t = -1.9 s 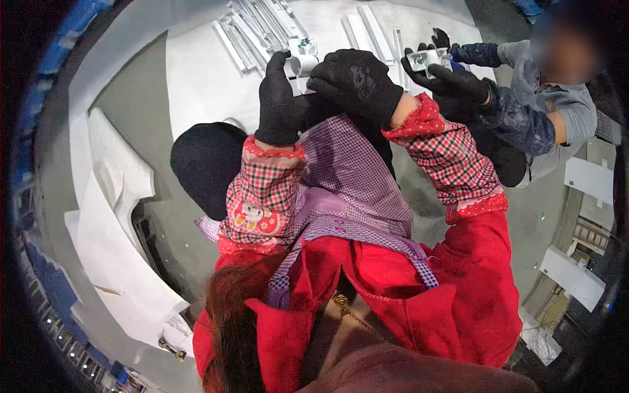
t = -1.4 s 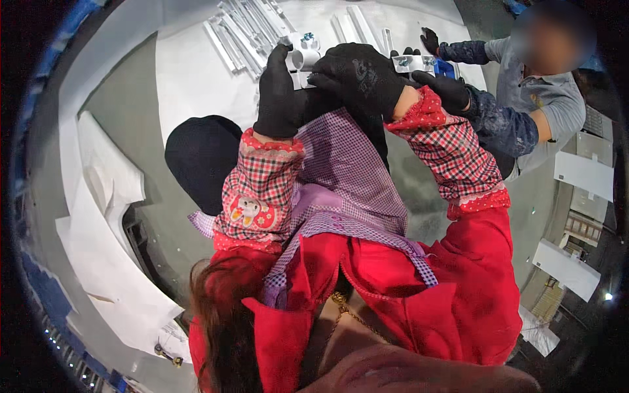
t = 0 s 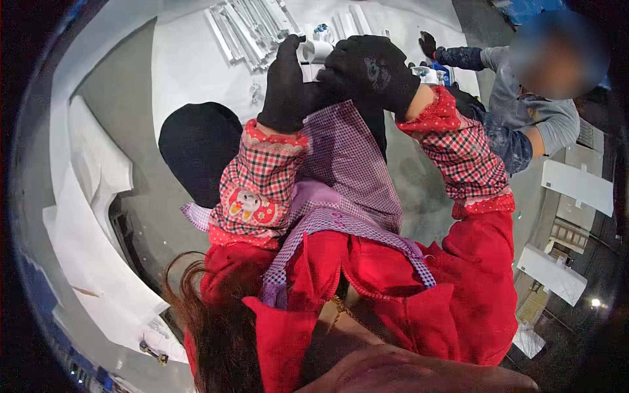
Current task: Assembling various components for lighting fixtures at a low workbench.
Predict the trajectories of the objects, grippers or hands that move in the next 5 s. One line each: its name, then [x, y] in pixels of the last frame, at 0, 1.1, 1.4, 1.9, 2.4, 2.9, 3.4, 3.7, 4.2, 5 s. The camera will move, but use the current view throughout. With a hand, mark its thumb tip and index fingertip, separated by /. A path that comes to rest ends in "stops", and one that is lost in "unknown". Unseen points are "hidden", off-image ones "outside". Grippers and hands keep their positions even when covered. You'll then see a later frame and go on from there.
white metal clamp assembly: [316, 57] [315, 57] [311, 57] [309, 58] [307, 58] [319, 62] [314, 63] [316, 64] [316, 65] [388, 63]
left hand: [334, 75]/[303, 35] [333, 72]/[303, 37] [321, 63]/[295, 38] [330, 68]/[301, 39] [320, 66]/[299, 40] [340, 78]/[309, 43] [340, 81]/[307, 41] [342, 78]/[311, 42] [346, 85]/[310, 45] [376, 75]/[383, 32]
right hand: [334, 77]/[331, 64] [334, 75]/[332, 63] [332, 81]/[326, 67] [331, 79]/[327, 62] [330, 80]/[328, 65] [339, 80]/[335, 68] [336, 85]/[331, 71] [338, 83]/[336, 70] [335, 89]/[334, 75] [378, 62]/[372, 45]

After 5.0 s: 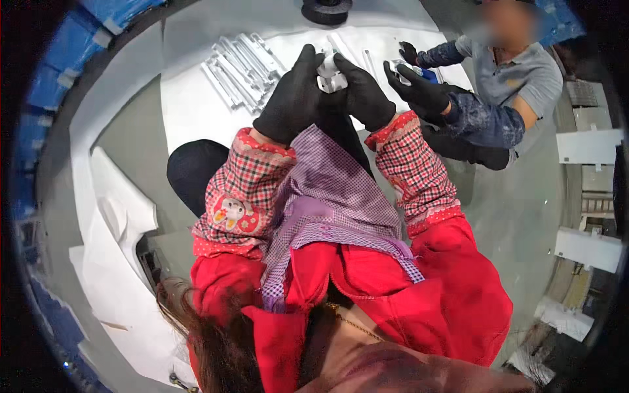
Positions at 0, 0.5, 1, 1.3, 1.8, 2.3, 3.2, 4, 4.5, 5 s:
white metal clamp assembly: [330, 73] [388, 113] [402, 145] [376, 161] [371, 174] [369, 164] hidden hidden hidden hidden
small flat white bracket: hidden hidden hidden hidden [225, 79] [205, 205] hidden [206, 190] stops
long white metal rail: [217, 85] [217, 85] [217, 85] [217, 85] [217, 85] [217, 85] [169, 157] [167, 148] stops
left hand: [318, 85]/[305, 46] [262, 108]/[256, 109] [231, 113]/[223, 113] [236, 92]/[225, 88] [226, 90]/[223, 89] [204, 206]/[202, 206] [189, 175]/[187, 175] [208, 165]/[198, 148] [212, 168]/[213, 144] [198, 180]/[199, 161]
right hand: [322, 75]/[316, 63] [376, 121]/[372, 109] [399, 151]/[399, 141] [374, 165]/[375, 157] [367, 178]/[374, 170] [369, 169]/[383, 159] [247, 174]/[247, 175] [258, 134]/[266, 113] [261, 139]/[258, 123] [256, 139]/[251, 130]

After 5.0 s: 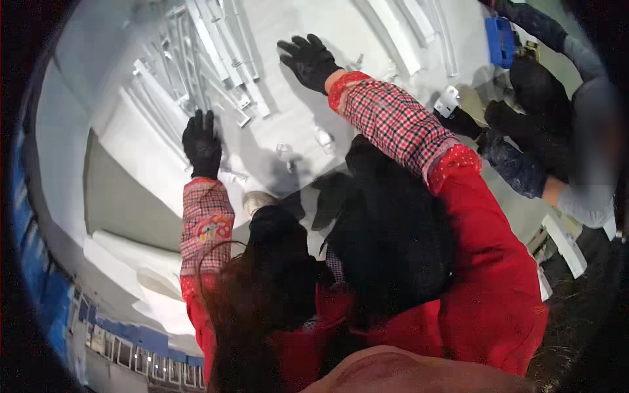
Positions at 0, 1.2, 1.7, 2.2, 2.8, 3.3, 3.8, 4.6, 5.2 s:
white bracket with round socket: [286, 155] [286, 155] [286, 155] [284, 152] [277, 144] [267, 184] [248, 183] [398, 173] [387, 177]
white U-shaped bracket: [323, 140] [323, 140] [323, 140] [328, 131] [328, 123] [331, 133] [377, 146] [418, 171] [405, 184]
left hand: [208, 142]/[203, 119] [219, 139]/[211, 120] [279, 174]/[267, 163] [283, 159]/[279, 154] [295, 139]/[267, 136] [270, 166]/[273, 151] [241, 163]/[240, 154] [374, 134]/[376, 104] [378, 140]/[380, 113]
right hand: [279, 68]/[268, 55] [389, 26]/[395, 5] [337, 102]/[337, 91] [331, 127]/[329, 110] [333, 118]/[343, 105] [334, 117]/[335, 109] [349, 107]/[342, 109] [382, 142]/[379, 126] [383, 136]/[383, 120]

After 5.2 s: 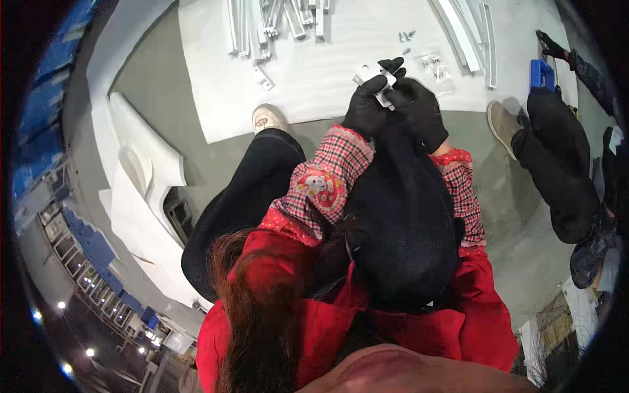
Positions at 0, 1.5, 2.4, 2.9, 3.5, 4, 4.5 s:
white bracket with round socket: [374, 79] [374, 100] [337, 74] [351, 79] [349, 85] [344, 83] [350, 86]
white U-shaped bracket: [387, 79] [392, 100] [351, 66] [364, 69] [363, 76] [361, 74] hidden
small steel bolt: hidden hidden [378, 57] [371, 70] hidden hidden hidden
left hand: [383, 81]/[394, 64] [388, 115]/[389, 101] [357, 80]/[353, 74] [371, 82]/[368, 81] [363, 84]/[358, 81] [364, 88]/[359, 80] [381, 91]/[377, 86]
right hand: [391, 91]/[397, 83] [393, 100]/[387, 91] [381, 64]/[383, 56] [376, 75]/[378, 66] [364, 81]/[365, 72] [366, 84]/[368, 79] [384, 86]/[386, 73]

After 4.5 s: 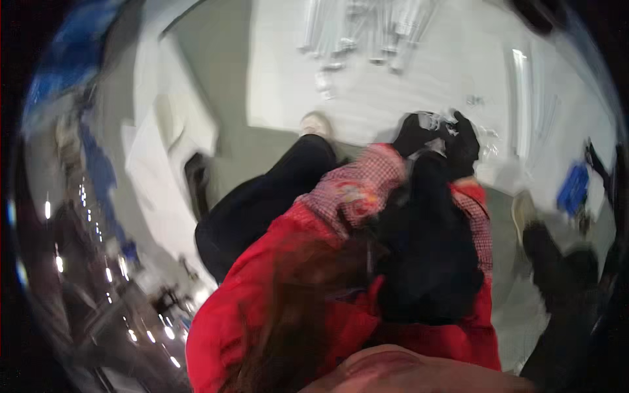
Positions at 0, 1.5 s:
white bracket with round socket: [428, 122] [404, 108]
left hand: [451, 138]/[448, 132] [428, 118]/[419, 109]
right hand: [455, 135]/[460, 125] [425, 111]/[424, 104]

